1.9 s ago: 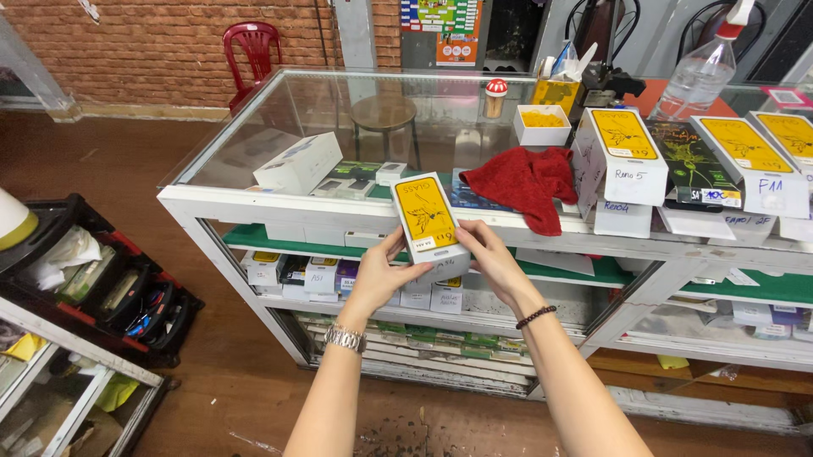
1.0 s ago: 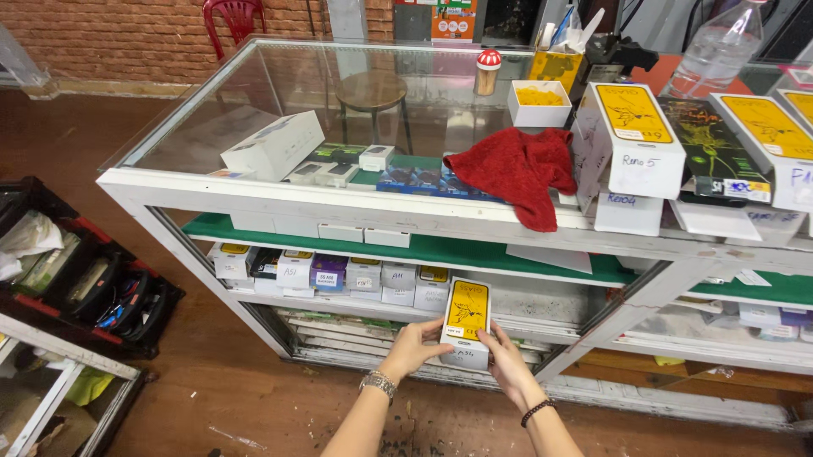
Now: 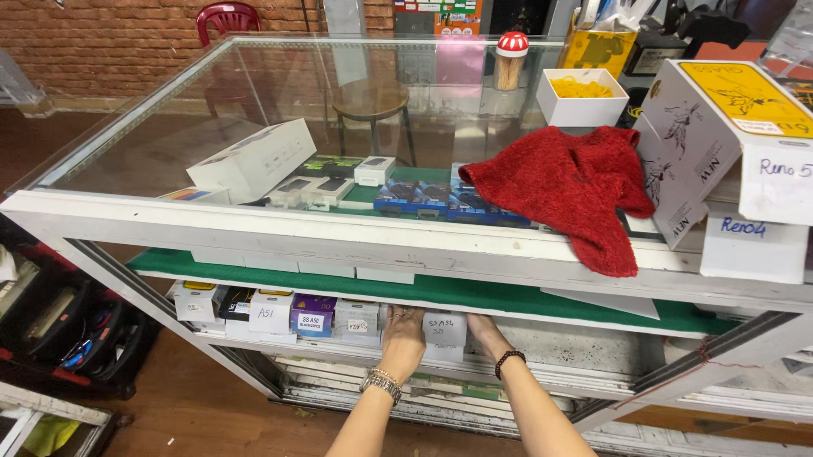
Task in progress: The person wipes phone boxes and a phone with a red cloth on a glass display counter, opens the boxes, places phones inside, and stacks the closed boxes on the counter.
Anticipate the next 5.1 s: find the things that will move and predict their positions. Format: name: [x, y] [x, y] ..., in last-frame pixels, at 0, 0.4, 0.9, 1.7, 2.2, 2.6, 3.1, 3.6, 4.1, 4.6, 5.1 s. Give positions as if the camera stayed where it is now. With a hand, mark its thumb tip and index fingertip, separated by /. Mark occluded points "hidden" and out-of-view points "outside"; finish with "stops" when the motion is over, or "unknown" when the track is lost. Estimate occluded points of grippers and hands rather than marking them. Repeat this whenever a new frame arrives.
red cloth: [567, 184] [567, 184] [541, 175] [759, 376] [741, 380] [597, 368] [722, 381] [746, 395] outside [739, 420] [749, 381]
white and yellow box labeled Reno 5: [730, 129] [730, 129] [730, 129] [710, 120] [640, 165] [503, 207] [499, 168] stops
white and yellow box labeled Reno4: [737, 235] [737, 235] [737, 235] [737, 235] [737, 235] [737, 235] [737, 235] [730, 245] [678, 347] outside [644, 422]
left hand: [415, 331]/[421, 305] [462, 333]/[466, 329] [478, 249]/[494, 246] [669, 149]/[655, 176] [556, 183]/[572, 195] [451, 238]/[469, 254] [658, 229]/[624, 217] [665, 300]/[655, 299] [618, 304]/[627, 298] [625, 377]/[644, 382] [617, 375]/[627, 372]
right hand: [461, 296]/[458, 302] [468, 345]/[473, 332] [489, 221]/[513, 180] [758, 344]/[742, 338] [772, 317]/[685, 311] [628, 273]/[567, 274] [785, 315]/[706, 307] outside/[713, 272] outside/[808, 362] [730, 425]/[698, 374] [718, 390]/[706, 361]

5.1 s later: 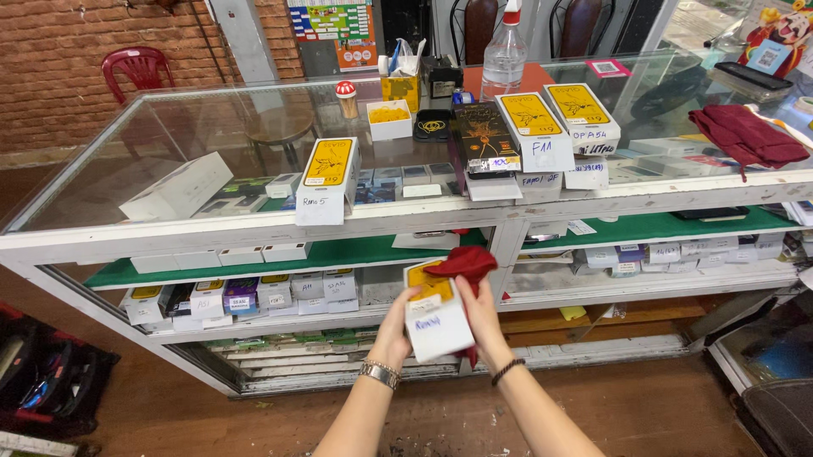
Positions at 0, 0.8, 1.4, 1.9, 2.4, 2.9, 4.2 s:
red cloth: [469, 269] [459, 284] [451, 295] [424, 334] [422, 298] [418, 179] [425, 181]
white and yellow box labeled Reno4: [434, 308] [399, 296] [424, 306] [390, 283] [360, 285] [379, 296] [390, 184]
left hand: [419, 286]/[432, 286] [385, 289]/[402, 282] [409, 285]/[425, 284] [365, 282]/[382, 272] [345, 287]/[356, 283] [355, 288]/[373, 286] [375, 175]/[379, 184]
right hand: [462, 280]/[465, 268] [482, 307]/[461, 279] [457, 271]/[442, 257] [444, 281]/[429, 276] [419, 334]/[400, 316] [398, 190]/[398, 162] [444, 262]/[436, 251]

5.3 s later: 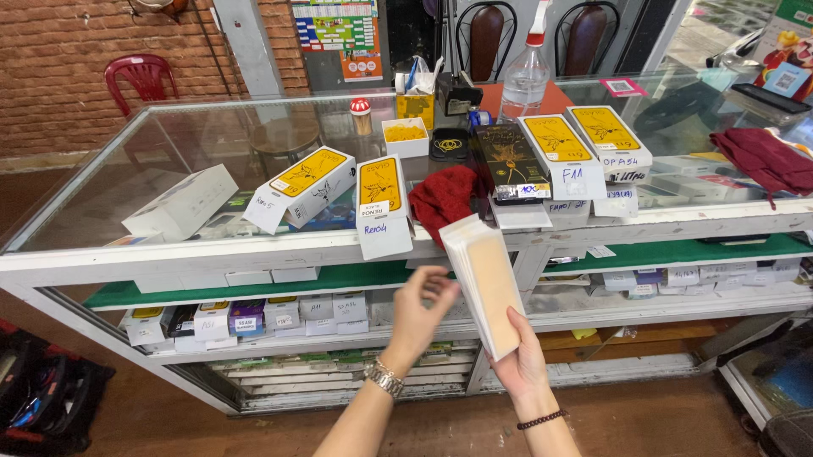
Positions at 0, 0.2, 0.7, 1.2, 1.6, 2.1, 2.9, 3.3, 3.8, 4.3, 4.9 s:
stack of screen protectors: [485, 284] [443, 295] [447, 317] [453, 329] [450, 330] [451, 315] [448, 313] [446, 314] [446, 315] [419, 310] [318, 193]
left hand: [449, 283]/[442, 266] [438, 290]/[463, 277] [432, 308]/[448, 306] [434, 320]/[444, 312] [431, 319]/[439, 310] [414, 309]/[431, 306] [396, 303]/[416, 300] [397, 304]/[413, 304] [404, 309]/[412, 303] [387, 296]/[389, 284] [308, 201]/[298, 178]
right hand: [506, 309]/[494, 300] [488, 306]/[485, 289] [508, 300]/[507, 288] [486, 321]/[480, 313] [483, 325]/[475, 316] [489, 310]/[481, 302] [485, 306]/[474, 298] [483, 307]/[473, 298] [481, 311]/[470, 301] [421, 304]/[419, 287] [311, 207]/[325, 180]

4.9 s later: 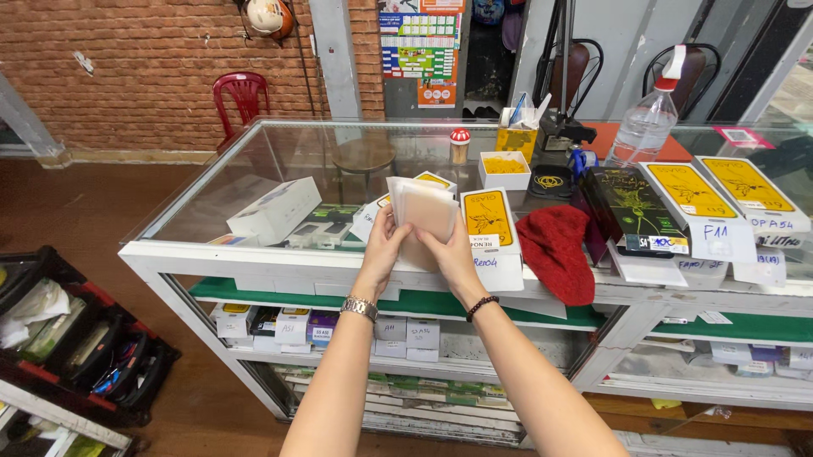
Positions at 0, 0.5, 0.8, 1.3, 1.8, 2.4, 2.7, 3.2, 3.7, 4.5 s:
white and yellow box labeled Reno4: [490, 235] [490, 235] [490, 235] [490, 235] [495, 235] [484, 239] [505, 243] [506, 299] [483, 394] [454, 345]
stack of screen protectors: [422, 220] [421, 221] [418, 220] [572, 315] [524, 315] [501, 283] [502, 273] hidden hidden hidden
left hand: [412, 226]/[402, 202] [403, 231]/[397, 200] [408, 231]/[403, 205] [465, 280]/[481, 243] [500, 250]/[492, 253] [478, 250]/[474, 255] [487, 245]/[479, 251] [482, 304]/[457, 278] [465, 378]/[440, 365] [458, 380]/[454, 349]
right hand: [417, 233]/[432, 208] [431, 236]/[446, 207] [417, 244]/[433, 224] [566, 332]/[578, 318] [535, 326]/[564, 288] [529, 292]/[537, 267] [506, 286]/[518, 261] [533, 309]/[521, 295] [514, 398]/[501, 384] [464, 338]/[470, 322]

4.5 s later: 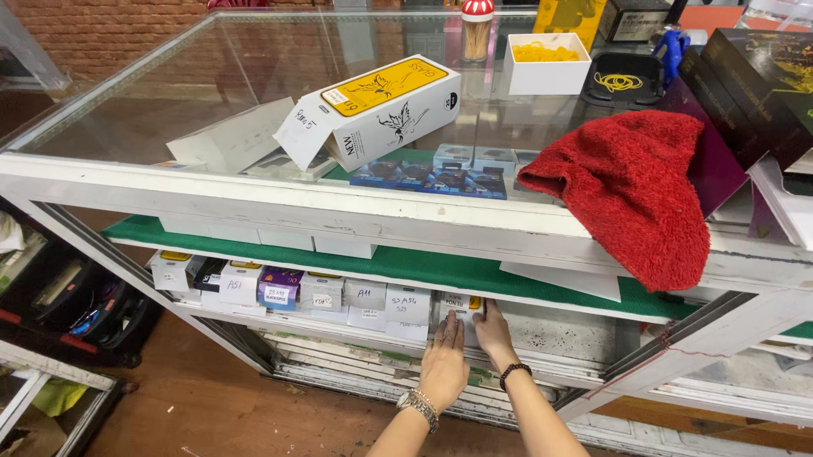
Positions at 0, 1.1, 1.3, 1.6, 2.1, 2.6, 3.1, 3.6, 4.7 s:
red cloth: [629, 188] [629, 188] [603, 165] [643, 186] [643, 186] [643, 186] [643, 186] [643, 186] [732, 439]
white and yellow box labeled Reno 5: [377, 110] [394, 128] [413, 138] [417, 143] [479, 169] [548, 220] [347, 200] [362, 235] [503, 325]
stack of screen protectors: hidden hidden hidden hidden hidden hidden [562, 303] [432, 165] [422, 161]
left hand: [459, 361]/[458, 322] [336, 155]/[332, 145] [385, 198]/[381, 209] [377, 135]/[404, 151] [464, 181]/[435, 175] [566, 280]/[501, 188] [329, 220]/[332, 206] [345, 251]/[336, 249] [507, 342]/[465, 314]
right hand: [473, 308]/[482, 287] [536, 182]/[549, 153] [557, 195]/[609, 152] [497, 168]/[535, 134] [532, 186]/[539, 171] [636, 315]/[557, 273] [591, 318]/[579, 285] [488, 184]/[525, 157] [727, 428]/[730, 378]

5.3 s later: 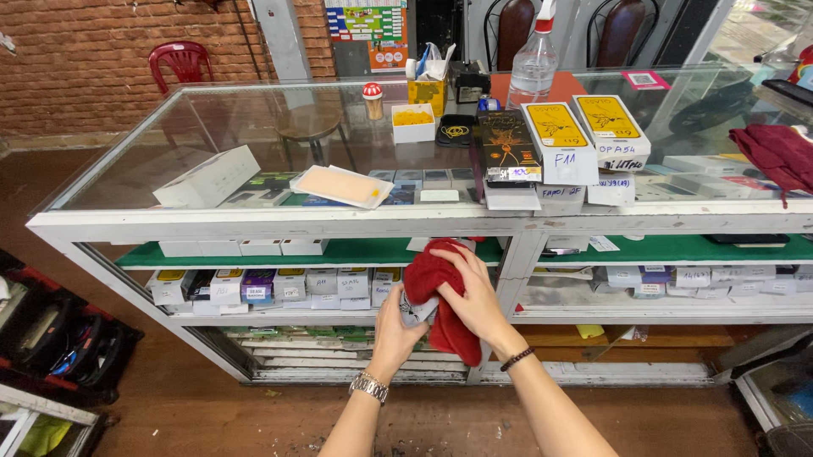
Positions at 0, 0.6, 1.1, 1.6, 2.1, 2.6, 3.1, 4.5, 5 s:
red cloth: [441, 292] [450, 343] [431, 315] [438, 338] [428, 182] [437, 182] stops
white and yellow box labeled Reno 5: [417, 305] [417, 283] [385, 267] [380, 281] [300, 215] [285, 183] [313, 185] [282, 172] [282, 172]
stack of screen protectors: [342, 187] [342, 187] [342, 187] [342, 187] [342, 187] [346, 186] [364, 193] [419, 297] [436, 300]
left hand: [424, 324]/[409, 290] [416, 294]/[405, 272] [384, 280]/[385, 273] [361, 279]/[377, 275] [290, 217]/[280, 216] [270, 180]/[257, 182] [299, 180]/[287, 178] [407, 297]/[427, 292] [409, 295]/[425, 292]
right hand: [446, 278]/[447, 255] [465, 290]/[460, 287] [445, 328]/[434, 290] [449, 326]/[436, 300] [415, 189]/[428, 140] [359, 211]/[390, 177] [363, 218]/[403, 185] [431, 290]/[446, 280] [484, 289]/[484, 283]

